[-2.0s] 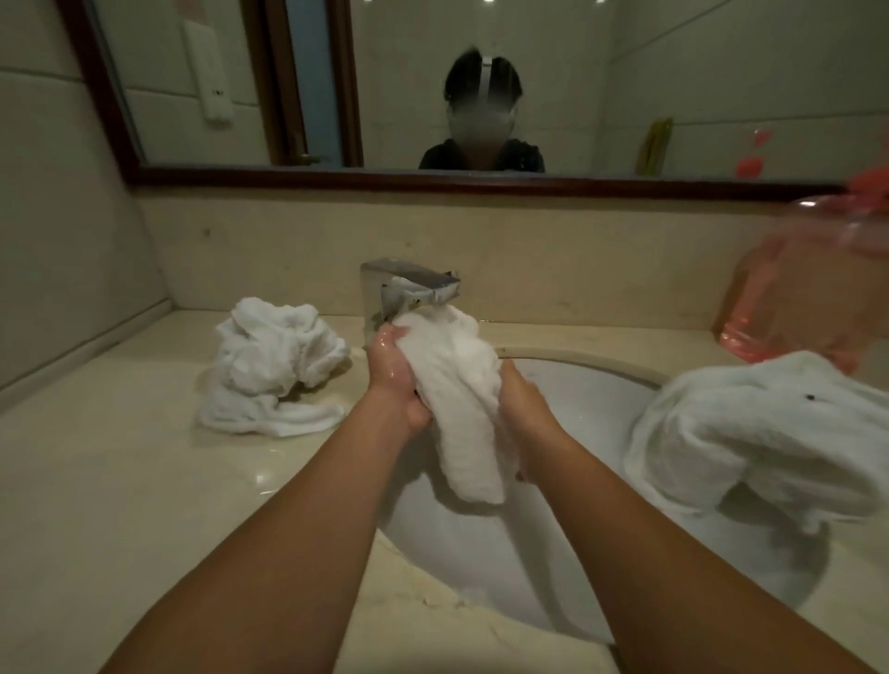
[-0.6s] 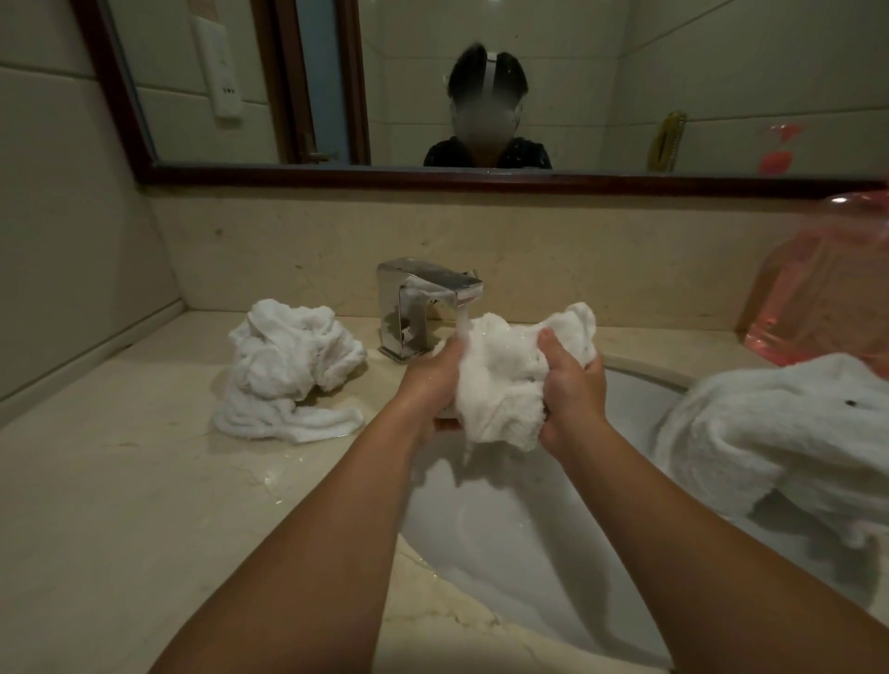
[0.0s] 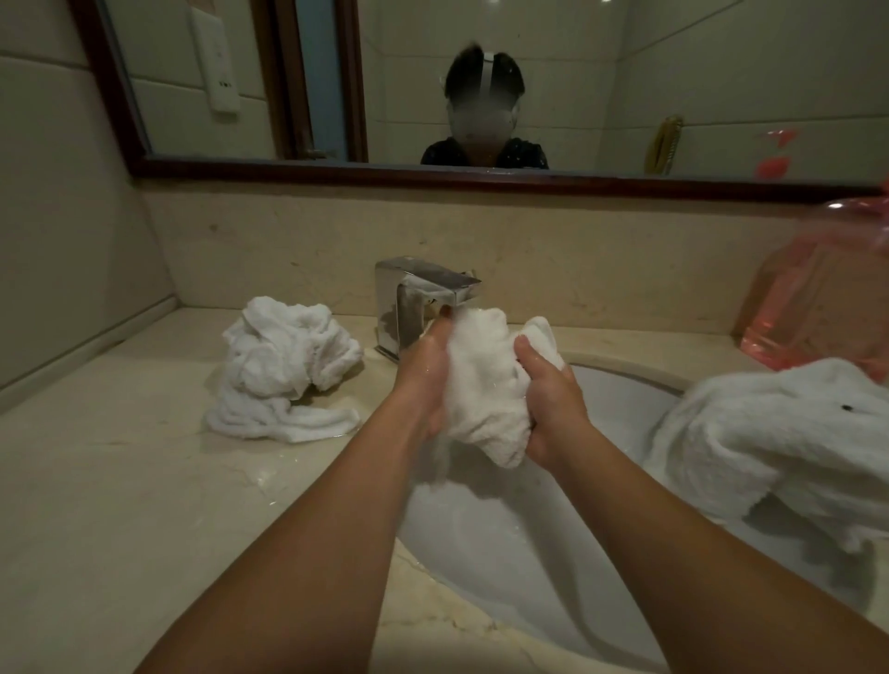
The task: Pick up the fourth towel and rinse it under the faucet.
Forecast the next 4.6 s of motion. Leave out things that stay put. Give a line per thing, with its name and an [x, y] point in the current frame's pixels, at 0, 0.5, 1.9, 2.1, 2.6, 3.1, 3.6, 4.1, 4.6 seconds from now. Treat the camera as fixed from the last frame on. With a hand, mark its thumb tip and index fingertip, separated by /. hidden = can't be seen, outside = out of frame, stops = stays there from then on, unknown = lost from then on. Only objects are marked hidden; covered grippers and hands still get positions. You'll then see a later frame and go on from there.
white towel with red flower emblem: [488, 381] [452, 377] [500, 370] [491, 379] [479, 387] [486, 387] [467, 366] [474, 367] [478, 376]
left hand: [464, 298]/[473, 336] [439, 309]/[423, 326] [456, 299]/[472, 336] [445, 307]/[492, 352] [424, 306]/[460, 346] [454, 309]/[513, 366] [449, 312]/[476, 335] [449, 320]/[486, 334] [454, 321]/[492, 344]
right hand: [512, 340]/[511, 351] [480, 319]/[494, 353] [532, 315]/[511, 346] [534, 311]/[495, 349] [530, 309]/[488, 360] [478, 333]/[507, 338] [487, 319]/[506, 333] [500, 327]/[450, 364] [489, 375]/[490, 353]

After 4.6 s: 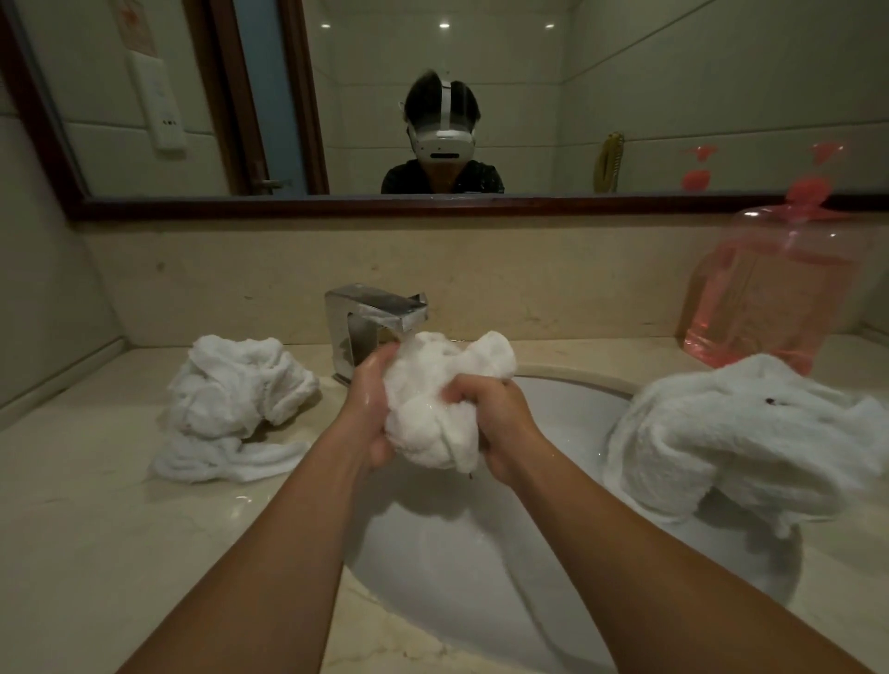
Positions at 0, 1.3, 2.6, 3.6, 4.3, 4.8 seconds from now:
white towel with red flower emblem: [432, 397] [436, 407] [449, 403] [439, 373] [438, 379] [429, 378]
left hand: [405, 345]/[443, 364] [399, 325]/[461, 366] [385, 331]/[466, 387] [364, 328]/[433, 343] [358, 325]/[439, 345] [344, 331]/[406, 335]
right hand: [440, 396]/[444, 374] [433, 352]/[441, 372] [472, 337]/[468, 358] [469, 338]/[455, 347] [459, 354]/[457, 340] [485, 348]/[446, 379]

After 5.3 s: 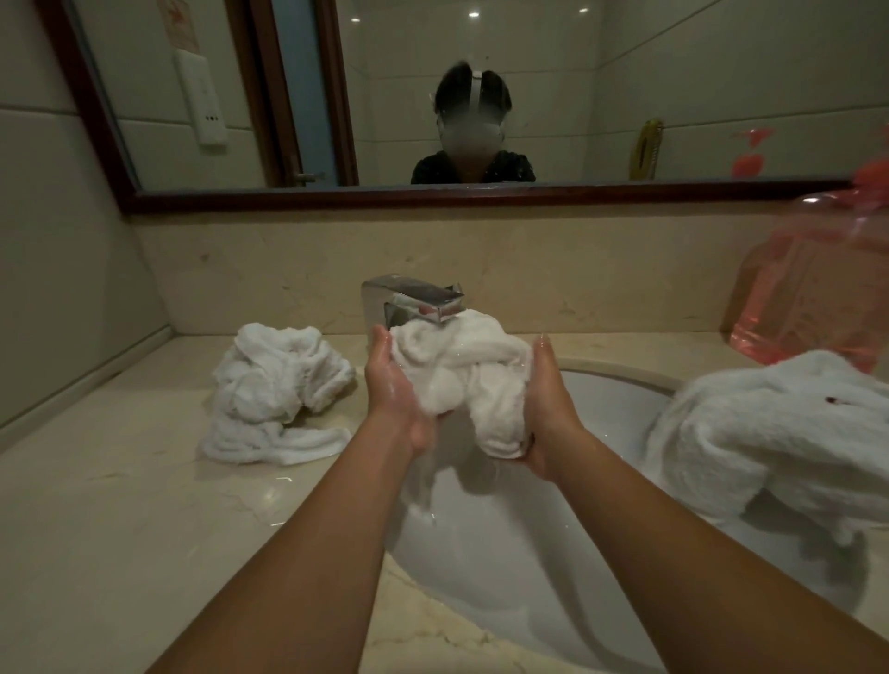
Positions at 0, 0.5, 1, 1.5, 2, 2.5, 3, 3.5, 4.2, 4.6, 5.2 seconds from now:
white towel with red flower emblem: [469, 372] [470, 389] [471, 378] [474, 398] [478, 371] [480, 384] [469, 376] [480, 375] [467, 382] [464, 382] [460, 386]
left hand: [379, 323]/[445, 326] [398, 322]/[466, 344] [395, 331]/[451, 330] [409, 320]/[472, 352] [431, 319]/[468, 336] [410, 308]/[447, 347] [419, 337]/[442, 342] [419, 316]/[480, 358] [426, 332]/[463, 339] [416, 333]/[456, 335] [427, 313]/[443, 333]
right hand: [538, 329]/[485, 374] [495, 327]/[472, 362] [510, 327]/[487, 364] [508, 332]/[486, 363] [524, 320]/[506, 342] [498, 348]/[507, 357] [514, 326]/[470, 354] [496, 335]/[506, 329] [493, 332]/[494, 340] [497, 330]/[488, 338] [495, 317]/[460, 349]

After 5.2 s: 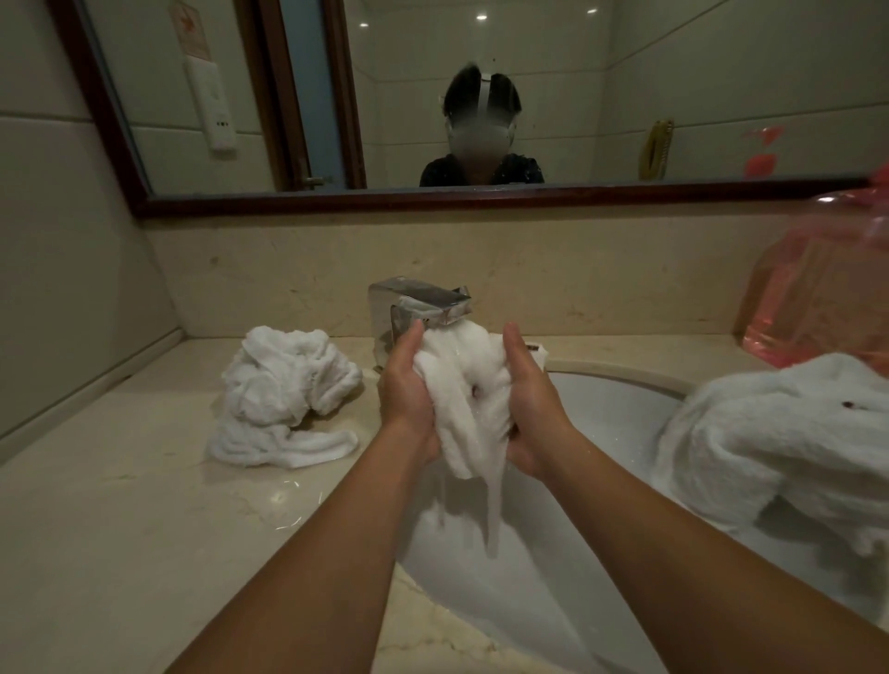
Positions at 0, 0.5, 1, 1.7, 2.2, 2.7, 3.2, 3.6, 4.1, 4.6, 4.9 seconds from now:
white towel with red flower emblem: [467, 389] [478, 401] [473, 389] [506, 370] [491, 388] [480, 396] [487, 388] [479, 393] [477, 394] [488, 404] [477, 400]
left hand: [434, 316]/[449, 336] [464, 321]/[461, 340] [424, 318]/[443, 343] [434, 328]/[494, 380] [433, 333]/[450, 352] [437, 332]/[462, 355] [443, 321]/[472, 347] [429, 323]/[465, 343] [449, 325]/[466, 343] [477, 325]/[483, 347] [448, 325]/[459, 353]
right hand: [502, 320]/[467, 352] [491, 328]/[489, 353] [507, 330]/[533, 348] [516, 342]/[551, 344] [517, 341]/[504, 364] [481, 345]/[494, 348] [511, 351]/[501, 348] [497, 337]/[497, 348] [494, 331]/[502, 334] [504, 324]/[501, 344] [501, 331]/[495, 336]

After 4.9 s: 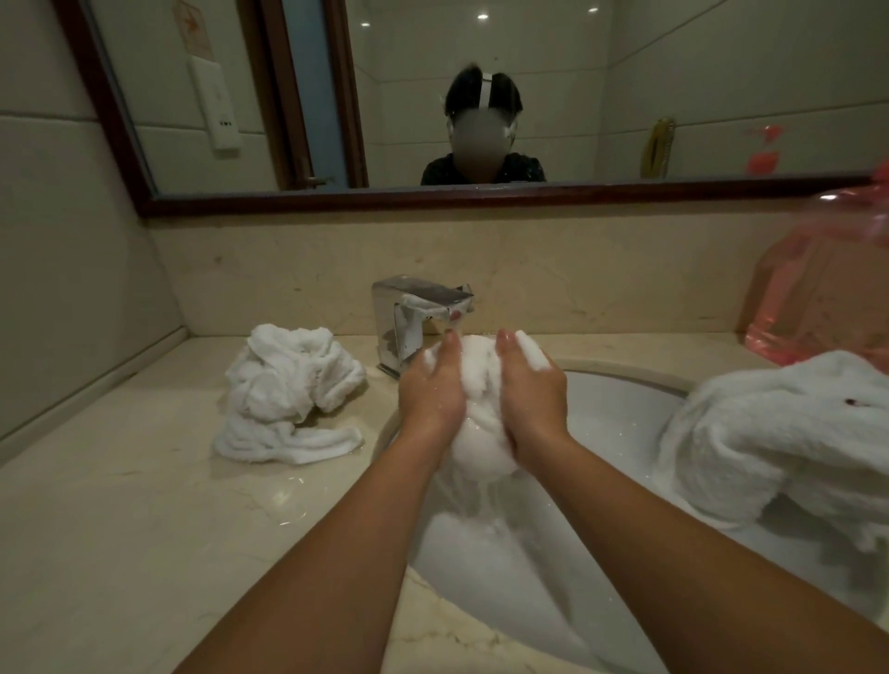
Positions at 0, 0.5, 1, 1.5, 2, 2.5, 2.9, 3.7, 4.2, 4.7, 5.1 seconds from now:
white towel with red flower emblem: [481, 397] [469, 383] [471, 381] [482, 383] [466, 378] [478, 394] [470, 387] [488, 397] [493, 392] [490, 386] [478, 381]
left hand: [451, 323]/[463, 351] [411, 339]/[456, 350] [420, 327]/[472, 341] [432, 320]/[499, 355] [399, 323]/[459, 347] [438, 325]/[472, 349] [413, 310]/[440, 339] [469, 323]/[479, 343] [437, 315]/[449, 337] [459, 316]/[474, 362] [416, 321]/[467, 353]
right hand: [504, 329]/[498, 334] [482, 340]/[516, 344] [489, 339]/[523, 344] [521, 319]/[526, 319] [499, 321]/[477, 342] [506, 324]/[496, 330] [510, 317]/[502, 335] [498, 319]/[499, 348] [546, 321]/[529, 324] [540, 307]/[519, 322] [519, 309]/[492, 339]

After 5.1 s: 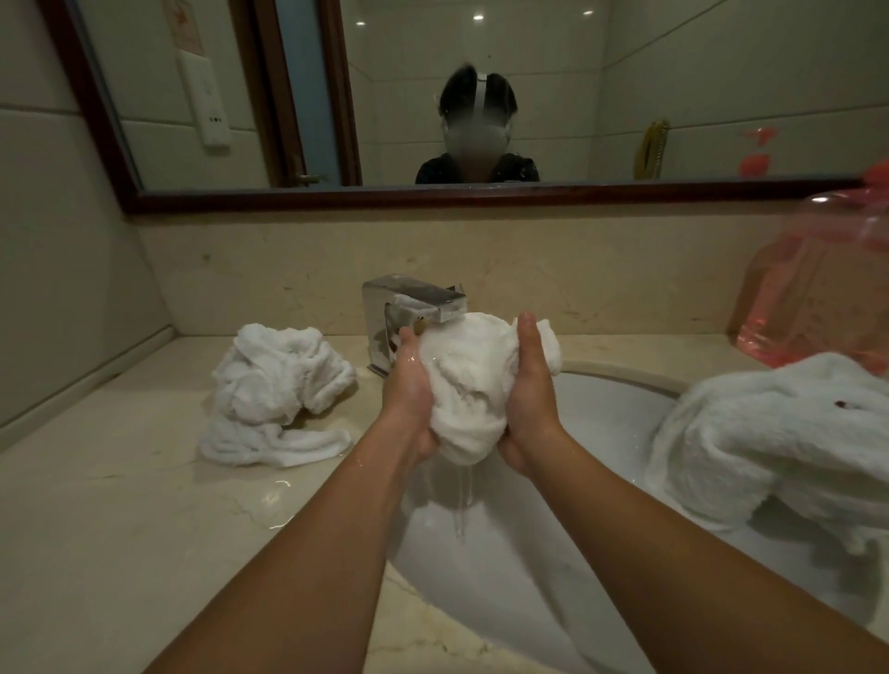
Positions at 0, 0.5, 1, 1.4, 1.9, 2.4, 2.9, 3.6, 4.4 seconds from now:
left hand: [406, 322]/[459, 354] [433, 315]/[452, 337] [405, 327]/[433, 338] [430, 308]/[455, 338] [403, 323]/[422, 337] [402, 322]/[424, 339] [422, 322]/[455, 366] [400, 312]/[401, 336] [422, 323]/[470, 351]
right hand: [511, 310]/[483, 340] [496, 328]/[486, 339] [482, 336]/[459, 341] [484, 333]/[459, 341] [510, 329]/[466, 339] [507, 322]/[461, 338] [494, 342]/[500, 345] [515, 345]/[488, 377] [475, 358]/[505, 323]

